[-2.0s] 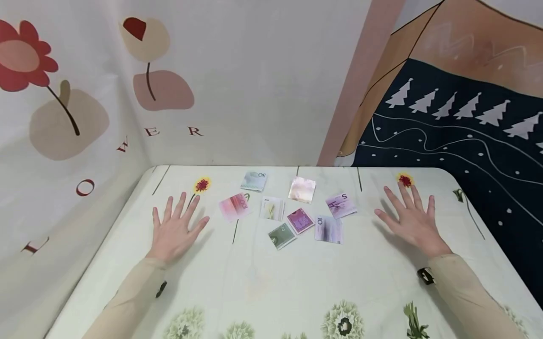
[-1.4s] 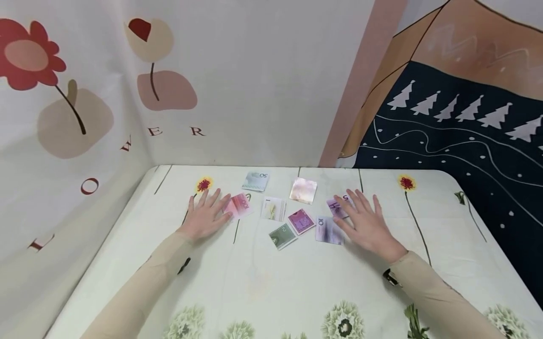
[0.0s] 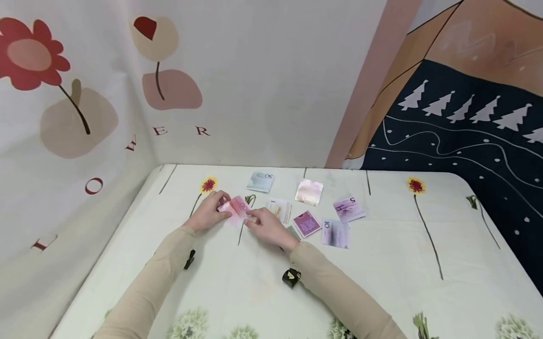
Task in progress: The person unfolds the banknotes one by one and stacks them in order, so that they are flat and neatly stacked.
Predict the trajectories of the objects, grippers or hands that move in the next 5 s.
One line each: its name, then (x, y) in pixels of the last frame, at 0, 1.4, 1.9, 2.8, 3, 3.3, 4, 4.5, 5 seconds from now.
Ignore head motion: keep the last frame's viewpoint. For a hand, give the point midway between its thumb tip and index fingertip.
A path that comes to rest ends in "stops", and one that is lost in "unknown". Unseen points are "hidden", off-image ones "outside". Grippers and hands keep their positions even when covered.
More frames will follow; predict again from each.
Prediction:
pink 100 banknote: (236, 209) (257, 213) (286, 226) (291, 225) (300, 226) (304, 227) (314, 224) (306, 229) (304, 229)
left hand: (223, 207) (242, 204) (266, 220) (276, 216) (282, 220) (292, 226) (299, 229) (287, 223) (275, 219)
right hand: (237, 218) (266, 214) (293, 221) (300, 235) (302, 232) (300, 232) (305, 239) (315, 227) (319, 231)

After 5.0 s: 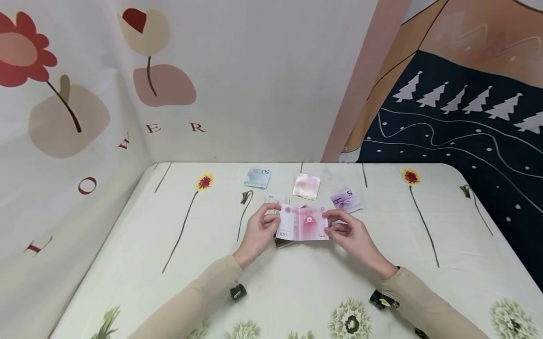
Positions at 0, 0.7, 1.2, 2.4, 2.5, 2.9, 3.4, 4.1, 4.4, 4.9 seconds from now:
pink 100 banknote: (302, 223) (304, 224) (305, 229) (307, 250) (307, 253) (305, 265) (301, 268) stops
left hand: (273, 215) (265, 219) (266, 226) (268, 249) (269, 253) (267, 263) (265, 266) (262, 265) (260, 251) (253, 231)
right hand: (318, 225) (326, 222) (327, 225) (327, 245) (327, 248) (325, 258) (320, 262) (320, 262) (317, 252) (309, 226)

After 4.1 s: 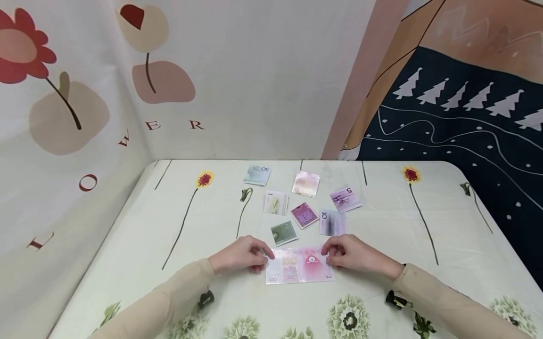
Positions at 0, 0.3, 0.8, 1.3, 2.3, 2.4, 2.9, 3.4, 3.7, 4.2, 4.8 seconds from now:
blue-green 50 banknote: (257, 175) (257, 175) (257, 175) (257, 175) (257, 175) (257, 175) (257, 175) (258, 176) (259, 178) (260, 177) (271, 190)
left hand: (261, 262) (259, 248) (253, 228) (243, 211) (232, 179) (233, 178) (234, 177) (239, 177) (242, 179) (242, 179) (252, 190)
right hand: (318, 260) (316, 249) (308, 224) (295, 209) (258, 187) (257, 183) (261, 177) (261, 180) (261, 183) (264, 178) (276, 193)

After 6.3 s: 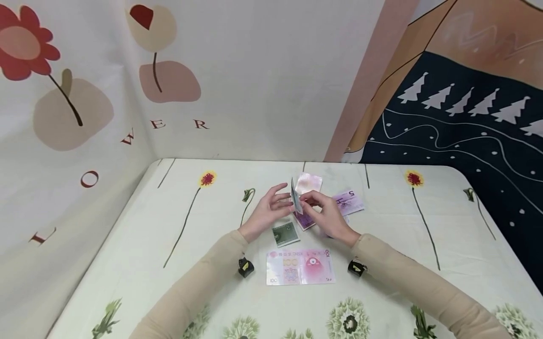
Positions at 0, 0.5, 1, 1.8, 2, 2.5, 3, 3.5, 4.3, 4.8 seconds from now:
blue-green 50 banknote: (296, 197) (298, 199) (297, 200) (298, 206) (297, 207) (299, 215) (302, 224) (302, 232) (301, 252) (300, 265)
left hand: (282, 196) (284, 198) (275, 194) (267, 205) (264, 207) (265, 214) (269, 222) (268, 232) (267, 251) (266, 262)
right hand: (294, 203) (298, 199) (304, 198) (316, 204) (316, 205) (319, 212) (323, 219) (323, 228) (321, 249) (319, 259)

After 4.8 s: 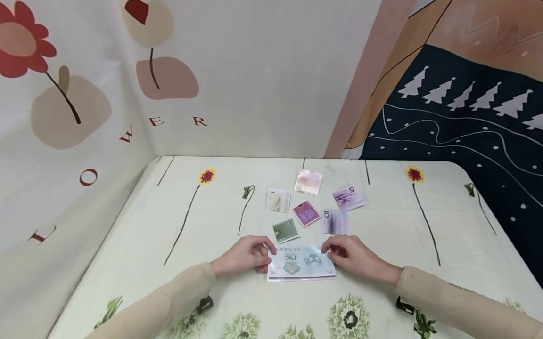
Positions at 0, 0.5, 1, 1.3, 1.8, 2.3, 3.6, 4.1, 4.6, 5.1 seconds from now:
left hand: (266, 260) (266, 262) (266, 262) (267, 262) (267, 262) (276, 250) (285, 199) (283, 191) (286, 181) (287, 183)
right hand: (319, 256) (318, 256) (318, 257) (319, 257) (318, 258) (318, 237) (311, 186) (308, 187) stops

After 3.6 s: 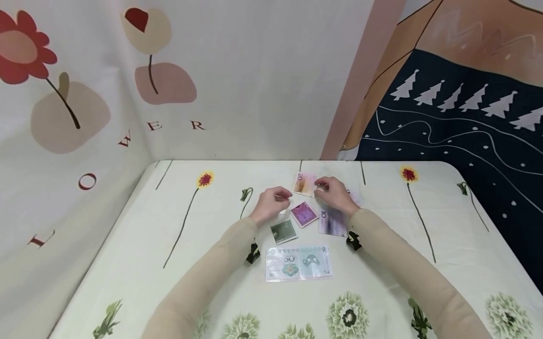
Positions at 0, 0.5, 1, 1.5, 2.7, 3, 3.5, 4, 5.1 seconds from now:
peach 20 banknote: (305, 185) (304, 186) (302, 189) (301, 191) (308, 180) (306, 186) (306, 188) (309, 189) (302, 199)
left hand: (283, 200) (281, 193) (284, 183) (285, 185) (295, 184) (297, 190) (299, 187) (298, 191) (281, 191)
right hand: (309, 187) (306, 188) (305, 190) (304, 191) (299, 177) (299, 182) (301, 191) (299, 198) (310, 197)

